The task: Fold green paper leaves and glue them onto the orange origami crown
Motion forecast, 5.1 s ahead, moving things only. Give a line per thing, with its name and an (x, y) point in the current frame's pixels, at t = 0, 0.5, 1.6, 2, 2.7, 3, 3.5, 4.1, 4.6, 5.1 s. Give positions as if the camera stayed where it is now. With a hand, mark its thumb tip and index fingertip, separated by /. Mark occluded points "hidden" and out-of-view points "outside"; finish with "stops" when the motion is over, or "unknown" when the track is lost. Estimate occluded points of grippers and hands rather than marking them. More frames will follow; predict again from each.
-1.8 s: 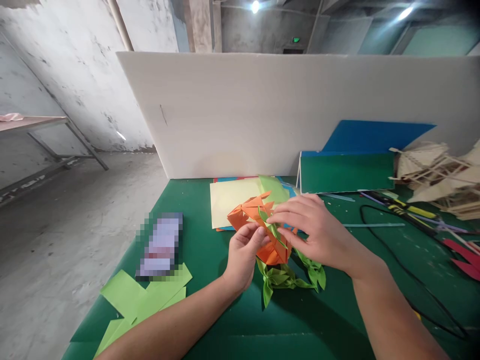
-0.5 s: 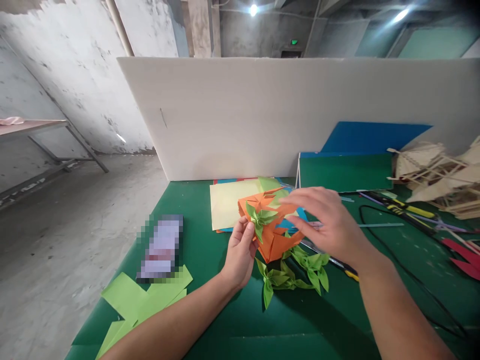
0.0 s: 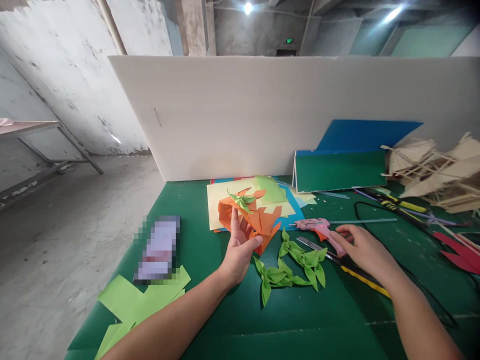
orange origami crown: (251, 220) (255, 220) (257, 222) stops
pink hot glue gun: (319, 229) (320, 228) (309, 220) (305, 221) (310, 217) (314, 216) (308, 221) (314, 216) (307, 221) (314, 216)
left hand: (262, 235)/(239, 204) (258, 227)/(233, 205) (265, 233)/(249, 218) (266, 233)/(251, 218) (267, 235)/(251, 218) (265, 234)/(251, 218) (264, 232)/(248, 218) stops
right hand: (329, 233)/(336, 234) (324, 236)/(326, 232) (304, 235)/(317, 225) (304, 235)/(314, 226) (309, 230)/(319, 223) (311, 229)/(323, 223) (309, 233)/(317, 228) (318, 229)/(324, 222) (310, 235)/(315, 229) (319, 231)/(322, 221)

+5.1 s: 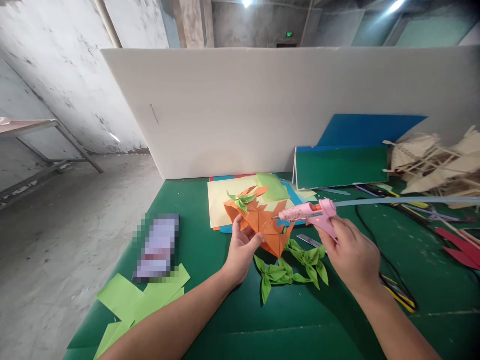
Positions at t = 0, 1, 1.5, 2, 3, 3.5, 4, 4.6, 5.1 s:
pink hot glue gun: (316, 213) (316, 214) (312, 221) (312, 220) (314, 218) (317, 217) (314, 218) (320, 218) (341, 216)
right hand: (320, 228)/(324, 218) (322, 227)/(324, 219) (312, 232)/(322, 229) (314, 232)/(318, 227) (320, 231)/(320, 222) (315, 230)/(327, 227) (316, 230)/(322, 226) (319, 231)/(330, 222) (347, 222)/(349, 231)

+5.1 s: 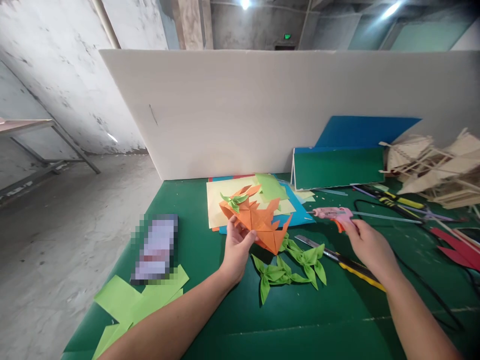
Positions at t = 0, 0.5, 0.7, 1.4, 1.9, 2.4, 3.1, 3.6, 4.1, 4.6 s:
pink hot glue gun: (337, 216) (335, 228) stops
folded green paper leaf: (289, 246) (289, 246) (289, 246) (295, 237) (286, 239) (257, 228) stops
left hand: (257, 230)/(243, 215) (255, 229)/(244, 216) (256, 229)/(245, 216) (255, 232)/(249, 218) (253, 233)/(253, 224) (254, 231)/(253, 220) stops
right hand: (343, 222)/(346, 230) (335, 229)/(346, 230) (306, 236)/(305, 240) (305, 237)/(301, 238) (300, 234)/(294, 236) (271, 219)/(261, 225) (267, 220)/(259, 226) (265, 223)/(258, 227) (262, 226)/(260, 229) (263, 222)/(263, 223)

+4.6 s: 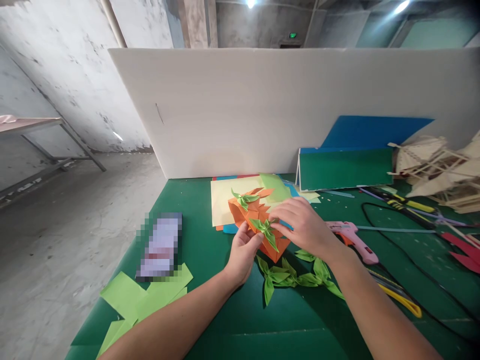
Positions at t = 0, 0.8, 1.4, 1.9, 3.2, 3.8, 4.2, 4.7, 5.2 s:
orange origami crown: (259, 224) (261, 224) (261, 223) (261, 225) (255, 211) (258, 213) (267, 218) (265, 214) (274, 231)
pink hot glue gun: (349, 234) (349, 234) (349, 234) (349, 234) (349, 234) (348, 234) (350, 234) (367, 214) (374, 206)
folded green paper leaf: (245, 199) (245, 200) (245, 199) (245, 199) (235, 191) (228, 196) (233, 207) (229, 194) hidden
folded green paper leaf: (266, 231) (268, 231) (267, 231) (266, 229) (247, 204) (238, 197) (244, 204) (235, 188) (252, 194)
left hand: (266, 233)/(262, 219) (271, 235)/(273, 229) (271, 235)/(272, 227) (265, 232)/(266, 237) (264, 234)/(266, 228) (257, 229)/(263, 225) (265, 244)/(270, 235) (255, 229)/(259, 226) (271, 225)/(272, 223)
right hand: (272, 223)/(271, 224) (272, 221)/(273, 228) (273, 220)/(272, 227) (272, 221)/(271, 225) (327, 217)/(325, 211) (350, 246)/(353, 243) (358, 244)/(355, 242) (370, 231)/(370, 224) (373, 225)/(369, 216)

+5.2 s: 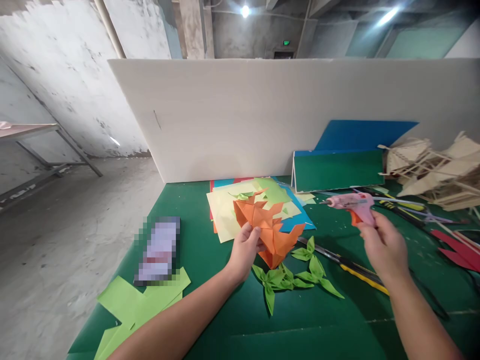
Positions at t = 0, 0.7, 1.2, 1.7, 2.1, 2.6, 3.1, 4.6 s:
pink hot glue gun: (355, 205) (297, 215) (300, 214) (309, 211) (302, 216) (308, 213) (303, 217) (315, 213)
left hand: (264, 225)/(266, 224) (270, 231)/(272, 225) (272, 233)/(274, 226) stops
right hand: (359, 223)/(356, 215) (300, 230)/(308, 216) (308, 229)/(309, 217) (316, 227)/(318, 215) (309, 231)/(312, 221) (318, 226)/(318, 214) (308, 230)/(315, 223) (317, 228)/(323, 218)

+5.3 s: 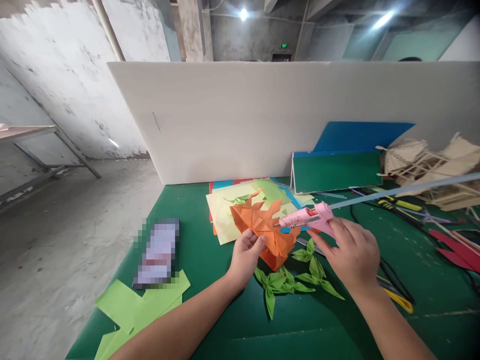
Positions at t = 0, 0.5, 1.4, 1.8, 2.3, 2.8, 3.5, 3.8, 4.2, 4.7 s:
pink hot glue gun: (313, 217) (348, 206) (334, 231) stops
folded green paper leaf: (308, 255) (308, 255) (309, 254) (308, 257) (312, 234) (285, 222) (262, 229) stops
folded green paper leaf: (319, 281) (319, 281) (319, 281) (319, 281) (308, 263) (278, 318) stops
right hand: (314, 231)/(323, 221) (348, 219)/(350, 223) (310, 253)/(312, 256) (313, 256)/(304, 257) (319, 240)/(320, 237) (291, 221)/(296, 218) (274, 219)/(268, 218) (274, 220)/(269, 222) stops

